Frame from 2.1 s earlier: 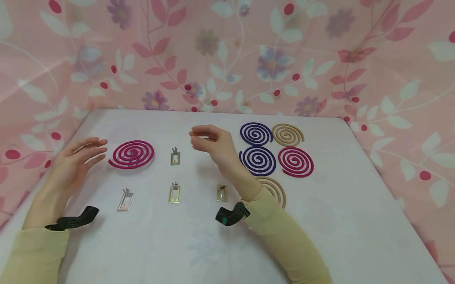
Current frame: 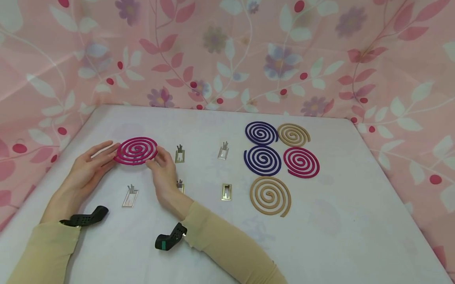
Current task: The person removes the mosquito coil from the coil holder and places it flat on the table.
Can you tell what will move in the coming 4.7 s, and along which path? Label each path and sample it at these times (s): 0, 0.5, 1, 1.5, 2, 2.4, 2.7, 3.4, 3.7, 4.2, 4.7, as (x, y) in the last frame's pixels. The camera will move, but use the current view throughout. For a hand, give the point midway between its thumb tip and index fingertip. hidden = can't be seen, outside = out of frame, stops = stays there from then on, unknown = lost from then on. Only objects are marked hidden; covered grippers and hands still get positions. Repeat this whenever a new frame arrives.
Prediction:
magenta spiral mosquito coil: (136, 150) (136, 150) (136, 149) (137, 148) (136, 148) (134, 149) (133, 150) (169, 145) (197, 151) (234, 164) (270, 171)
left hand: (109, 146) (109, 147) (110, 147) (110, 146) (109, 146) (107, 145) (108, 142) (145, 139) (175, 146) (215, 159) (251, 166)
right hand: (149, 152) (148, 153) (146, 153) (145, 153) (145, 153) (143, 154) (142, 154) (186, 145) (217, 146) (252, 159) (288, 166)

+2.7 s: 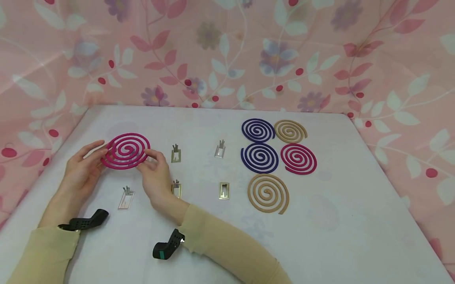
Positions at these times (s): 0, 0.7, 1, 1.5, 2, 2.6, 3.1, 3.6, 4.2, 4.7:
magenta spiral mosquito coil: (127, 151) (163, 146) (193, 150) (231, 163) (267, 169) (297, 165) (298, 169) (305, 175) (309, 187) (313, 191)
left hand: (101, 144) (139, 140) (170, 146) (211, 158) (249, 165) (275, 165) (280, 169) (286, 175) (290, 186) (293, 191)
right hand: (137, 155) (181, 145) (214, 145) (249, 158) (286, 164) (314, 162) (319, 165) (326, 166) (326, 172) (330, 172)

